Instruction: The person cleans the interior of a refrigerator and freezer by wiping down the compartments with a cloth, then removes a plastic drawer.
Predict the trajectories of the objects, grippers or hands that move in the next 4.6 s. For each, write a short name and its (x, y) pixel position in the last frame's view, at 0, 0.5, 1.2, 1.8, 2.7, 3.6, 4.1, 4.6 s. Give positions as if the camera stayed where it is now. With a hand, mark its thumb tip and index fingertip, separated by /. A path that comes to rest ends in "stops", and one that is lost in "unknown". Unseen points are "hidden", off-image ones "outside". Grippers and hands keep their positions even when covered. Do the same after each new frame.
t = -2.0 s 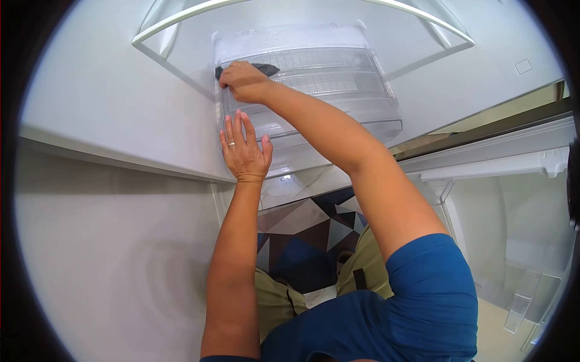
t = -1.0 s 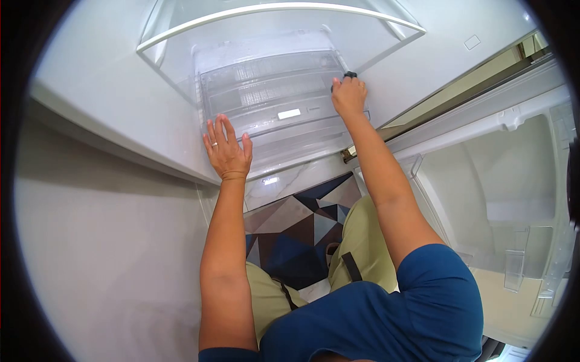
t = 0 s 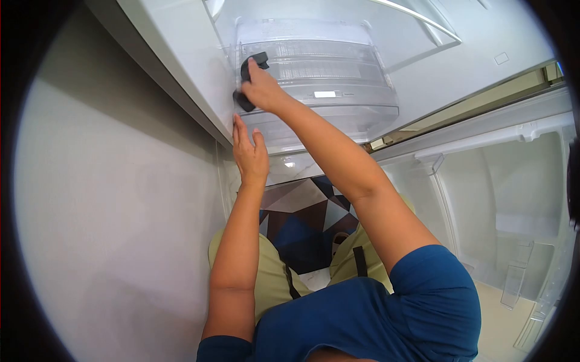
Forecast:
dark gray cloth: (248, 76) (239, 60) (344, 82) (286, 82) hidden hidden hidden hidden
right hand: (246, 79)/(250, 61) (238, 57)/(240, 41) (344, 89)/(341, 86) (280, 88)/(281, 84) unknown

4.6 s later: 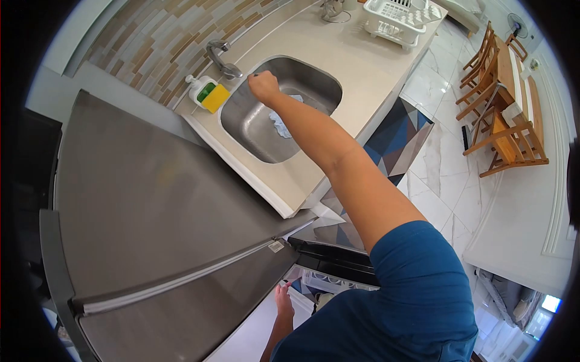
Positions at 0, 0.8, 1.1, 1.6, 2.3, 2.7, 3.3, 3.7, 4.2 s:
dark gray cloth: (255, 76) (319, 307) (285, 301) (275, 229) (268, 204) (246, 236) (286, 247) (291, 253) (297, 260)
left hand: (285, 286)/(279, 281) (279, 313)/(279, 298) (278, 301)/(274, 290) (262, 258)/(253, 255) (261, 256)/(250, 255) (261, 256)/(250, 255) (262, 266)/(252, 265) (276, 269)/(268, 264) (281, 270)/(274, 263)
right hand: (247, 74)/(253, 81) (317, 308)/(323, 301) (283, 296)/(288, 293) (275, 235)/(281, 222) (259, 211)/(264, 199) (251, 243)/(242, 242) (282, 237)/(282, 239) (290, 242)/(289, 247) (294, 249)/(294, 252)

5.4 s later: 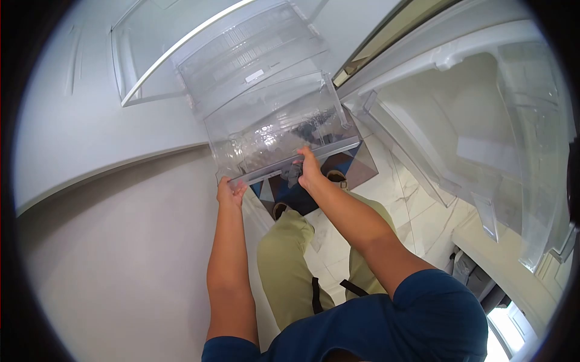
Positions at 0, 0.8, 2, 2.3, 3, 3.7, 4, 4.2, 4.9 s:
dark gray cloth: (293, 171) (360, 297) (487, 348) hidden hidden hidden hidden hidden hidden
clear plastic drawer: (279, 134) (337, 236) (508, 322) hidden hidden hidden hidden hidden hidden
left hand: (228, 176)/(229, 178) (273, 302)/(266, 292) (492, 345)/(490, 340) unknown
right hand: (302, 147)/(297, 152) (373, 275)/(369, 275) (503, 340)/(498, 342) unknown

